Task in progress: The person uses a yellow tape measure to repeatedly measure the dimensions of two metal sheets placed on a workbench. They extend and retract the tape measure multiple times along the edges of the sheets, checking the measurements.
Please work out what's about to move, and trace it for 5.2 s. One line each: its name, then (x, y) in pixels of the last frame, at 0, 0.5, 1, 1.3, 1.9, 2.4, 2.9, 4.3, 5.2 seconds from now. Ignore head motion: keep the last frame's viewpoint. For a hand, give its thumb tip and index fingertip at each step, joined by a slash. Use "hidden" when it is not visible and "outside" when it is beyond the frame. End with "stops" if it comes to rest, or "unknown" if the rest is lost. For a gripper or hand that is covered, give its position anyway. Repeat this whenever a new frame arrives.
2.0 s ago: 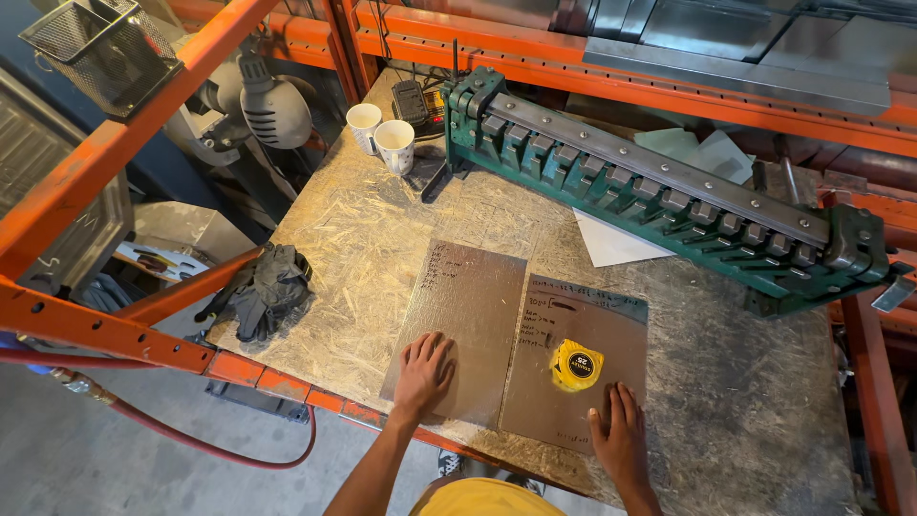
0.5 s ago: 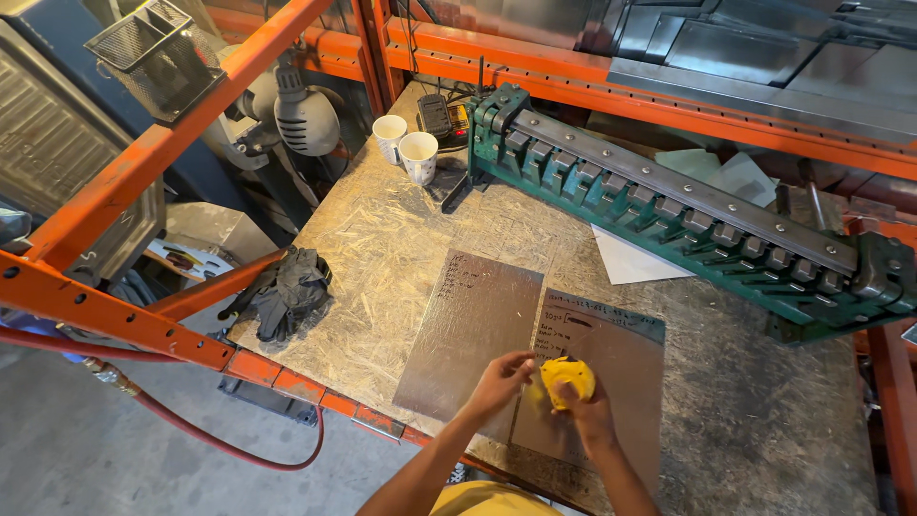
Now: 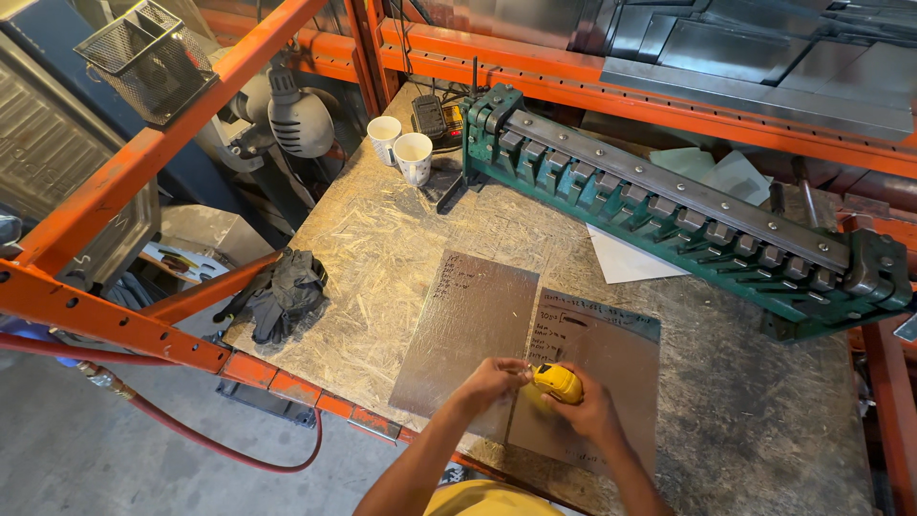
yellow tape measure: (557, 381) (556, 373) (564, 366) (608, 368) (686, 394) (684, 393) (685, 395) (578, 370) (625, 421)
left hand: (529, 378)/(531, 370) (507, 371)/(514, 357) (469, 357)/(490, 346) (420, 334)/(432, 318) (421, 316)/(421, 315) (422, 320)/(422, 314) (424, 314)/(425, 312) (553, 379)/(559, 367) (530, 407)/(531, 400)
right hand: (543, 402)/(553, 370) (543, 397)/(547, 361) (551, 388)/(556, 353) (600, 391)/(608, 356) (677, 414)/(686, 385) (678, 414)/(688, 384) (680, 418)/(688, 385) (567, 398)/(579, 363) (632, 440)/(626, 409)

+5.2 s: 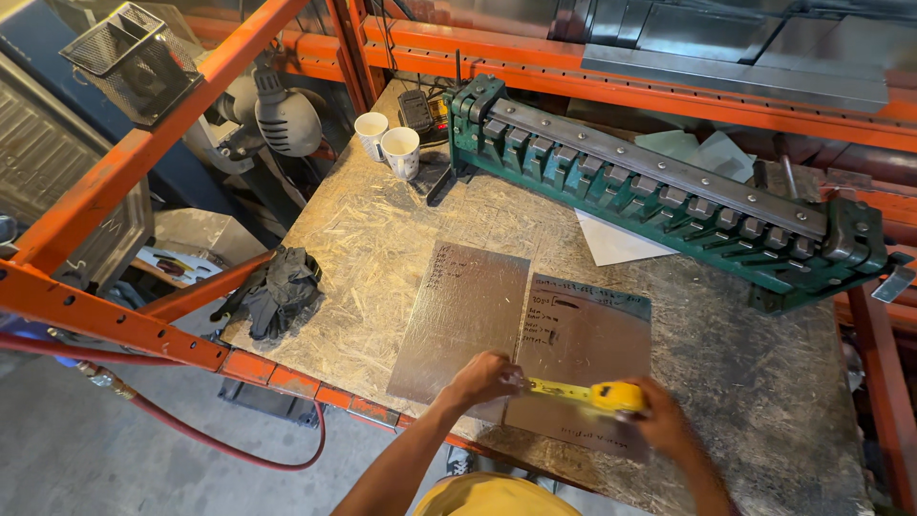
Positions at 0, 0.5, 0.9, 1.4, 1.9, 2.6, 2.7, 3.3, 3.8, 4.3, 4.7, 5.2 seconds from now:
yellow tape measure: (618, 397) (685, 437) (684, 438) (682, 437) (652, 421) (576, 411) (575, 410) (578, 358) (665, 324) (678, 331) stops
left hand: (523, 388)/(525, 381) (515, 392)/(517, 385) (514, 394)/(516, 385) (513, 396)/(516, 386) (523, 399)/(526, 388) (542, 405)/(551, 399) (545, 409)/(550, 401) (546, 352)/(549, 350) (518, 300)/(526, 292) stops
right hand: (624, 415)/(617, 385) (683, 461)/(684, 429) (685, 461)/(682, 426) (681, 459)/(681, 429) (654, 444)/(654, 409) (569, 431)/(575, 402) (568, 430)/(574, 402) (576, 376)/(579, 342) (663, 345)/(672, 310) (680, 349)/(686, 317) (680, 347)/(686, 317) (673, 347)/(679, 318)

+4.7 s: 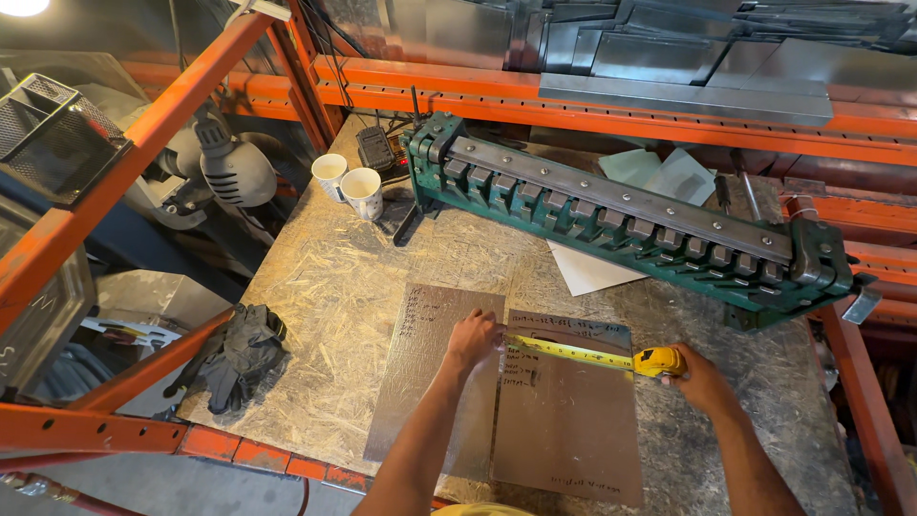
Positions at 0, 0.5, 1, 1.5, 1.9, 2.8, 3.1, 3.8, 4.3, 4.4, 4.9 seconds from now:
yellow tape measure: (658, 361) (653, 364) (585, 366) (579, 373) (580, 394) (558, 407) stops
left hand: (498, 340)/(499, 339) (498, 343)/(499, 341) (540, 368)/(540, 360) (543, 379)/(551, 368) (545, 394)/(554, 382) (484, 399)/(486, 378) (470, 412)/(464, 380) stops
right hand: (663, 382)/(665, 348) (655, 384)/(659, 351) (588, 392)/(592, 353) (583, 392)/(587, 358) (587, 397)/(578, 378) (551, 436)/(560, 387) (563, 444)/(593, 396) (571, 449)/(594, 415) (571, 448)/(595, 414) (572, 448)/(595, 415) (546, 441)/(555, 399)

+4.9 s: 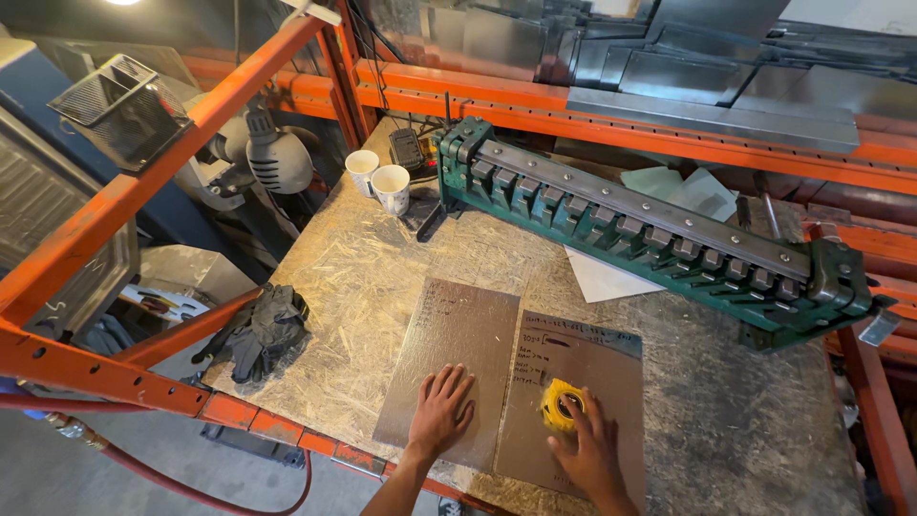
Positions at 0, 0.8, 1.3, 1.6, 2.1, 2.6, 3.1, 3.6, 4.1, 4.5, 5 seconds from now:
yellow tape measure: (563, 404) (566, 405) (559, 419) (561, 413) (627, 411) (716, 439) (719, 443) (717, 444) (710, 442) (667, 430) (596, 423)
left hand: (474, 403)/(474, 376) (483, 401)/(492, 392) (539, 419)/(544, 409) (539, 417)/(542, 398) (510, 391)/(529, 380) (502, 383)/(507, 375) (508, 387)/(508, 376) (509, 392)/(509, 374) (506, 394)/(510, 377) (507, 395)/(512, 375) (544, 423)/(547, 405)
right hand: (551, 440)/(563, 399) (556, 426)/(571, 392) (552, 417)/(547, 408) (550, 435)/(554, 411) (621, 431)/(623, 400) (709, 456)/(716, 425) (712, 460)/(719, 430) (711, 458)/(717, 429) (705, 460)/(712, 428) (661, 450)/(671, 415) (593, 449)/(599, 409)

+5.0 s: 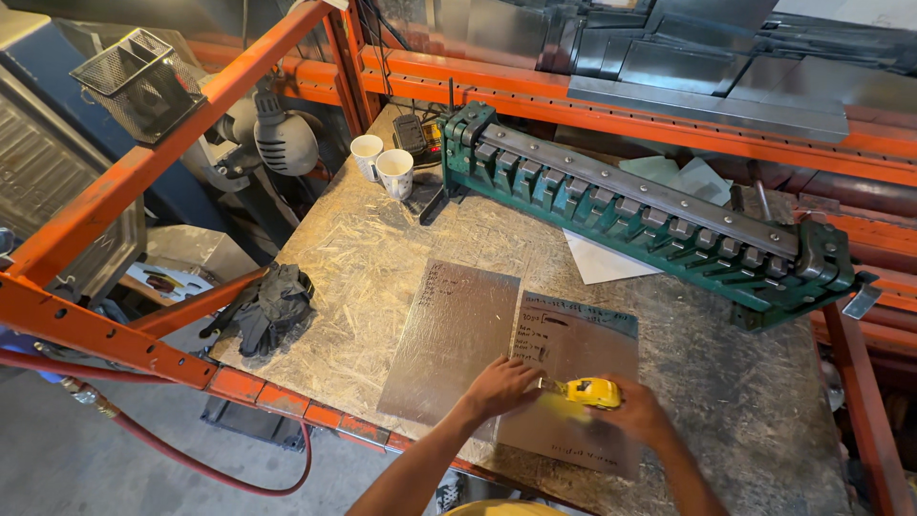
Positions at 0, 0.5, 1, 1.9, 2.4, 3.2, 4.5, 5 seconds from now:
yellow tape measure: (593, 393) (556, 401) (506, 402) (583, 409) (599, 417) (602, 418) (556, 433) (580, 444)
left hand: (543, 391)/(546, 375) (525, 407)/(529, 391) (475, 421)/(479, 393) (375, 370)/(385, 353) (375, 373)/(386, 354) (377, 377)/(386, 357) (521, 437)/(528, 420) (549, 447)/(552, 433)
right hand: (590, 416)/(596, 381) (548, 424)/(554, 388) (497, 424)/(503, 394) (580, 430)/(583, 405) (597, 438)/(603, 408) (594, 437)/(598, 412) (546, 452)/(551, 425) (570, 464)/(579, 437)

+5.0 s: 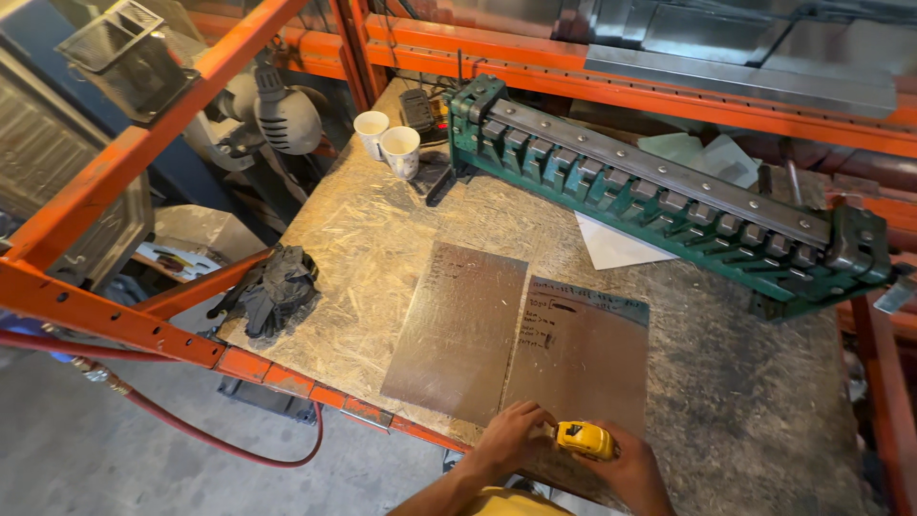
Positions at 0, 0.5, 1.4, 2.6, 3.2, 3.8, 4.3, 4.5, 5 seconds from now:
yellow tape measure: (585, 439) (645, 447) (720, 469) (720, 471) (609, 436) (581, 439) (586, 399) (590, 388) (596, 387)
left hand: (553, 441)/(556, 426) (518, 412)/(525, 396) (511, 408)/(514, 399) (504, 414)/(505, 402) (554, 432)/(556, 420) (558, 446)/(555, 430) (535, 417)/(541, 395) (513, 398)/(518, 376) (488, 366)/(484, 338)
right hand: (574, 459)/(583, 431) (641, 467)/(647, 432) (719, 491)/(727, 457) (715, 489)/(722, 460) (608, 462)/(609, 420) (592, 431)/(576, 412) (573, 421)/(581, 393) (576, 408)/(590, 378) (629, 401)/(637, 375)

